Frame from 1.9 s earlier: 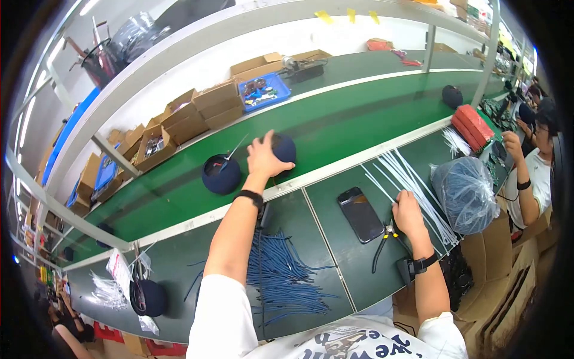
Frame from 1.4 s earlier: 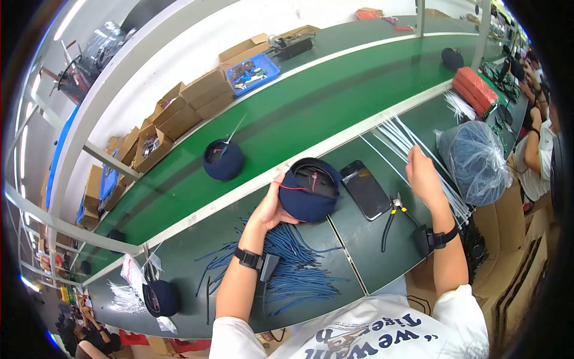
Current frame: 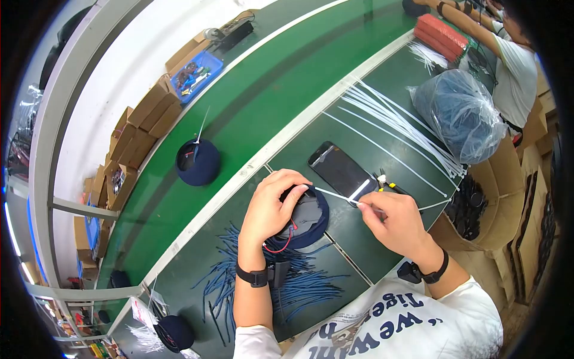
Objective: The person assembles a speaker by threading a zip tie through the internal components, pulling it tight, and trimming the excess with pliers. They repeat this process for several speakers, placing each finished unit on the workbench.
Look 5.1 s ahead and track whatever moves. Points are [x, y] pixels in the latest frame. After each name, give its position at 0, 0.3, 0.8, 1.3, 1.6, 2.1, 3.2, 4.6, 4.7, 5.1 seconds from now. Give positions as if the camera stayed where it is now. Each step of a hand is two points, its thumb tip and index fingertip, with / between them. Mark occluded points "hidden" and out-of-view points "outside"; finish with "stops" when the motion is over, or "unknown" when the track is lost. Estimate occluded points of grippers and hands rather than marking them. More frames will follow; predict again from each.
white zip tie: [352, 201] [351, 200] [352, 201] [352, 201] [352, 201] [351, 201] [325, 192] [310, 188] [320, 188] [330, 190]
right hand: [363, 208]/[363, 206] [361, 208]/[362, 206] [361, 207]/[362, 206] [362, 208]/[363, 207] [362, 208]/[362, 207] [360, 209]/[360, 206] [334, 197]/[341, 197] [316, 189]/[321, 187] [321, 189]/[326, 187] [318, 190]/[319, 187]

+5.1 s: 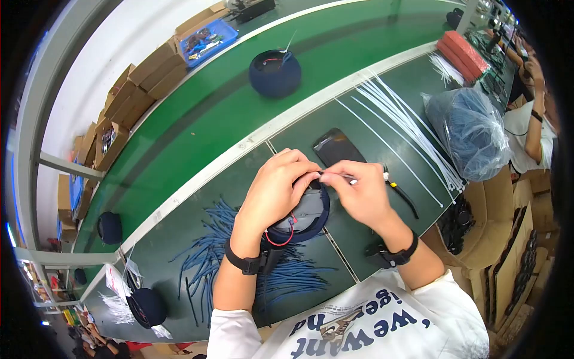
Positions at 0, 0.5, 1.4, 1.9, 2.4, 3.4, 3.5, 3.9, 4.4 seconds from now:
navy fabric-covered round speaker: [299, 212] [299, 211] [301, 215] [293, 201] [291, 204] [291, 197] [293, 196] [303, 181] [295, 177]
white zip tie: [335, 177] [331, 176] [315, 174] [327, 195] [329, 209] [327, 208] [328, 209] [339, 201] [340, 198]
left hand: [313, 175]/[314, 169] [310, 177]/[312, 168] [311, 178]/[311, 171] [328, 221]/[325, 210] [327, 222]/[324, 213] [324, 222]/[324, 211] [326, 227]/[326, 206] [286, 216]/[292, 169] [332, 218]/[333, 207]
right hand: [323, 175]/[324, 172] [324, 172]/[321, 172] [315, 172]/[309, 172] [337, 202]/[328, 197] [333, 214]/[327, 208] [329, 215]/[325, 206] [331, 214]/[329, 206] [348, 204]/[352, 200] [344, 214]/[346, 207]

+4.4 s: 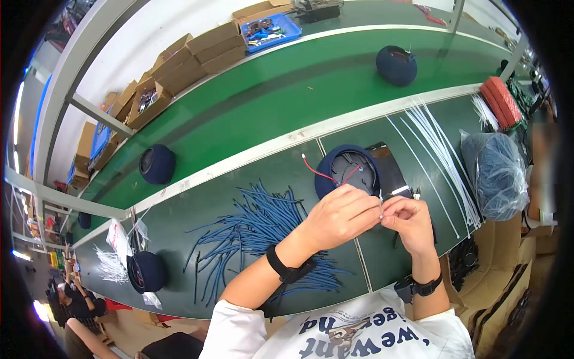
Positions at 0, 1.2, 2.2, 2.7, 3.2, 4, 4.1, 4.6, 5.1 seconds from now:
navy fabric-covered round speaker: [347, 175] [354, 191] [355, 195] [356, 195] [352, 195] [315, 165] [341, 185] [350, 184] [351, 182]
white zip tie: [381, 205] [389, 220] [377, 236] [376, 239] [374, 236] [356, 187] [374, 219] [385, 212] [386, 208]
left hand: [371, 220]/[376, 210] [341, 230]/[332, 152] [342, 234]/[351, 161] [343, 209]/[348, 155] [345, 196]/[347, 160] [324, 206]/[296, 130] [339, 223]/[329, 154] [344, 226]/[333, 152] [343, 247]/[344, 228]
right hand: [380, 221]/[383, 214] [398, 202]/[399, 164] [362, 235]/[376, 168] [361, 231]/[381, 165] [372, 193]/[369, 165] [387, 170]/[376, 151] [380, 181]/[372, 161] [393, 169]/[396, 154] [352, 245]/[355, 239]

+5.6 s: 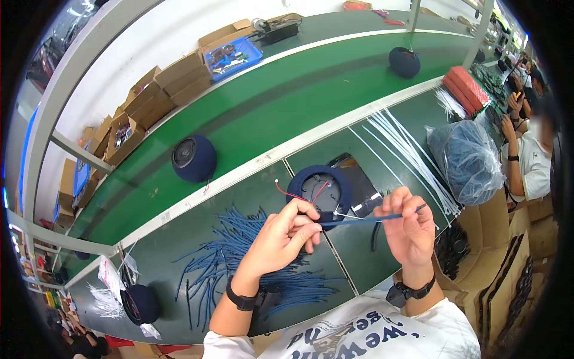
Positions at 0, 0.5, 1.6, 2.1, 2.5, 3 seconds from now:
navy fabric-covered round speaker: [319, 195] [319, 195] [326, 208] [325, 210] [320, 207] [311, 201]
white zip tie: [352, 216] [352, 216] [388, 193] [390, 193] [384, 186] [375, 177]
blue cord: [361, 221] [331, 228] [366, 236] [360, 244] [353, 241] [343, 229]
left hand: [318, 225]/[318, 227] [326, 228]/[327, 221] [325, 239]/[331, 209] [320, 232]/[331, 228] [318, 228]/[329, 223] [318, 226]/[319, 212]
right hand: [414, 217]/[400, 212] [339, 229]/[338, 222] [357, 233]/[354, 226] [347, 242]/[346, 234] [343, 241]/[341, 232] [341, 244]/[347, 220]

